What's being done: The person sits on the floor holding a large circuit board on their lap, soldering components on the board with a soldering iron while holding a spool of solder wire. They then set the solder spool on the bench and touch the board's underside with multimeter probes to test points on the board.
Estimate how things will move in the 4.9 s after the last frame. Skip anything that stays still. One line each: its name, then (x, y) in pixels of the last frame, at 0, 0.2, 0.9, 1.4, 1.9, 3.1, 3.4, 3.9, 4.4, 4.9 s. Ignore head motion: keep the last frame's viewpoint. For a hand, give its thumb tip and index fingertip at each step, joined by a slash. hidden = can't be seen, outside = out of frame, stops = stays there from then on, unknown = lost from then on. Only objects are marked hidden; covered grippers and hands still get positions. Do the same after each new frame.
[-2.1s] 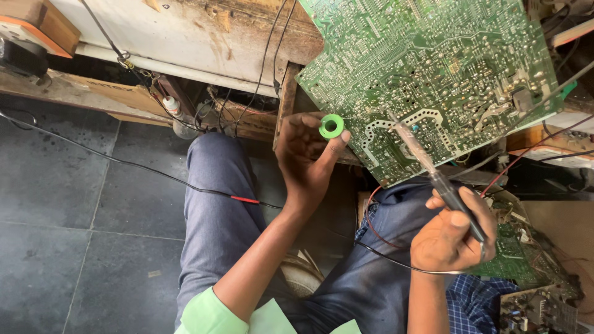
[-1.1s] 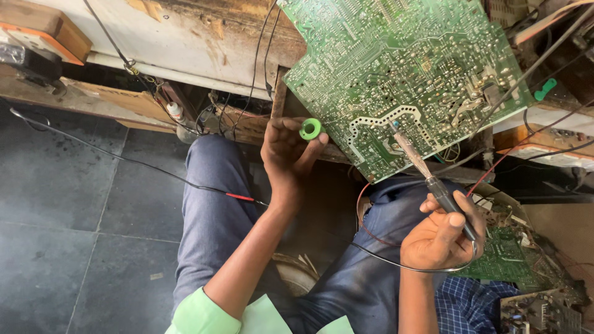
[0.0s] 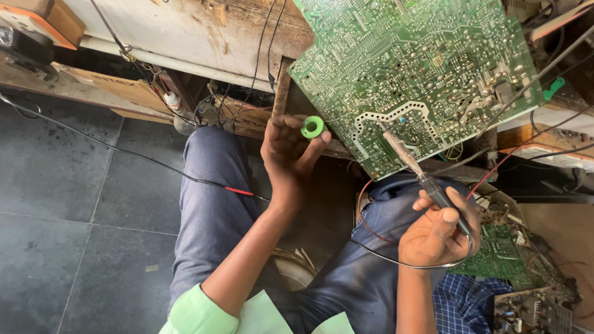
soldering iron with black handle: (424, 177) (421, 177) (398, 173) (394, 171) stops
right hand: (451, 210)/(447, 193) (449, 210)/(443, 192) (414, 205)/(421, 184) (408, 205)/(417, 183) stops

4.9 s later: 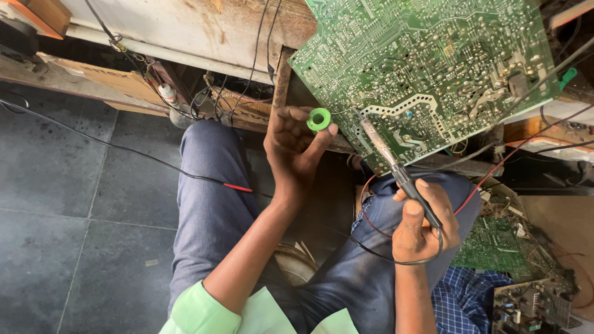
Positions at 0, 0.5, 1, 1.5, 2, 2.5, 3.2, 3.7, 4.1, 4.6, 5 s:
soldering iron with black handle: (398, 169) (402, 170) (399, 168) (408, 176) (535, 186) (563, 136) (572, 104) (570, 85) (562, 89) (550, 182) (422, 173)
left hand: (331, 129)/(306, 117) (332, 129)/(309, 118) (331, 130)/(306, 117) (322, 129)/(301, 118) (319, 131)/(295, 119) (318, 130)/(295, 118) (320, 130)/(297, 118) (321, 130)/(297, 117) (329, 133)/(307, 116) (333, 132)/(311, 116) (332, 125)/(313, 109)
right hand: (412, 205)/(422, 183) (418, 208)/(426, 184) (413, 206)/(423, 182) (437, 209)/(437, 185) (558, 239)/(555, 214) (530, 153)/(560, 139) (564, 118)/(581, 110) (567, 95)/(584, 79) (561, 104)/(568, 85) (574, 232)/(565, 212) (443, 202)/(442, 185)

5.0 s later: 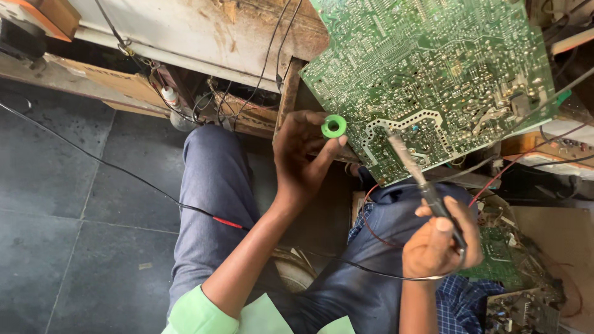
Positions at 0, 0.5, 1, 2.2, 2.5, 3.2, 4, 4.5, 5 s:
soldering iron with black handle: (425, 187) (412, 181) (407, 180) stops
right hand: (446, 217)/(444, 200) (427, 211)/(434, 193) (420, 210)/(428, 192) (420, 208)/(429, 192) (423, 207)/(432, 191) (418, 208)/(427, 193) stops

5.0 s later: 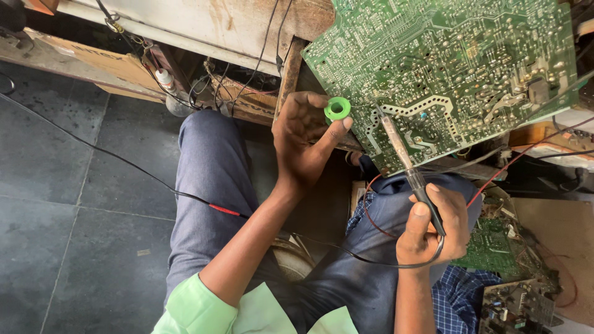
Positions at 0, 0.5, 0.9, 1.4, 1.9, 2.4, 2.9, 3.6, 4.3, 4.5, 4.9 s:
soldering iron with black handle: (411, 172) (415, 173) (426, 174) (423, 169) (422, 166) (421, 166) (419, 167) (420, 167) (421, 168) (421, 168) (428, 177)
left hand: (345, 122)/(324, 104) (343, 123)/(323, 106) (342, 125)/(322, 108) (346, 125)/(326, 110) (347, 126)/(327, 108) (348, 124)/(328, 107) (350, 123)/(330, 106) (350, 122)/(330, 105) (345, 122)/(326, 105) (345, 123)/(325, 105) (339, 130)/(317, 115)
right hand: (424, 202)/(433, 184) (428, 204)/(437, 187) (444, 205)/(446, 189) (454, 197)/(444, 180) (460, 196)/(435, 177) (453, 193)/(434, 176) (448, 198)/(438, 177) (450, 198)/(437, 180) (455, 200)/(440, 181) (456, 200)/(440, 182) (466, 208)/(447, 191)

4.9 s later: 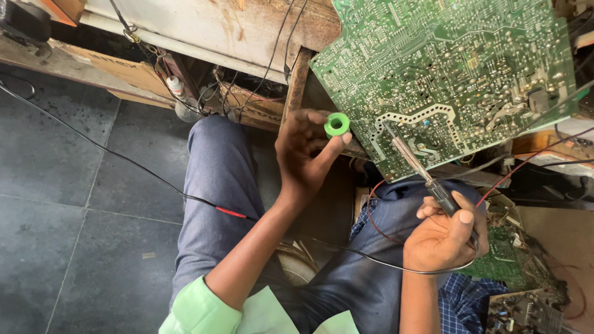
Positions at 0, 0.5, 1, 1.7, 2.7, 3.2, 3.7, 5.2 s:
green solder wire spool: (336, 124) (341, 134) (342, 132) (343, 131) (344, 130) (348, 124) (352, 118) (343, 130)
soldering iron with black handle: (431, 183) (422, 182) (416, 178) (416, 177) (421, 177) hidden hidden (423, 175)
left hand: (344, 137)/(323, 122) (347, 144)/(327, 132) (349, 142)/(326, 129) (351, 141)/(328, 129) (353, 146)/(332, 132) (346, 136)/(330, 124) (353, 132)/(340, 122) (352, 141)/(328, 126)
right hand: (469, 214)/(449, 197) (458, 210)/(442, 195) (451, 204)/(437, 190) (447, 204)/(437, 190) (456, 203)/(446, 187) unknown

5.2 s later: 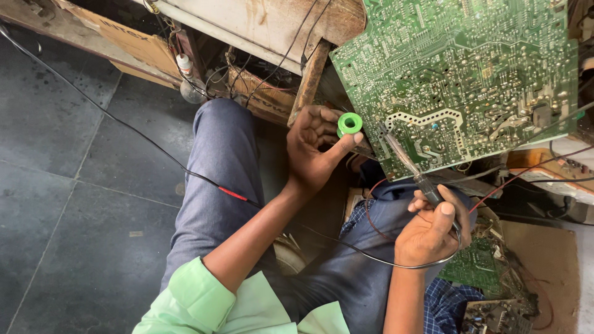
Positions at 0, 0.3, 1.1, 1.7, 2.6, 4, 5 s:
green solder wire spool: (349, 124) (349, 124) (347, 123) (348, 124) (366, 142) (379, 172) (335, 98)
soldering iron with black handle: (420, 177) (419, 176) (420, 178) (420, 178) (449, 178) (455, 177) (440, 167)
left hand: (356, 136)/(334, 119) (356, 136)/(334, 119) (354, 136)/(332, 120) (355, 136)/(332, 120) (369, 156)/(354, 129) (387, 187)/(388, 168) (353, 100)/(339, 87)
right hand: (451, 205)/(441, 188) (451, 205)/(440, 188) (453, 206)/(441, 188) (454, 205)/(442, 187) (456, 218)/(466, 198) (431, 204)/(447, 201) (456, 208)/(461, 176)

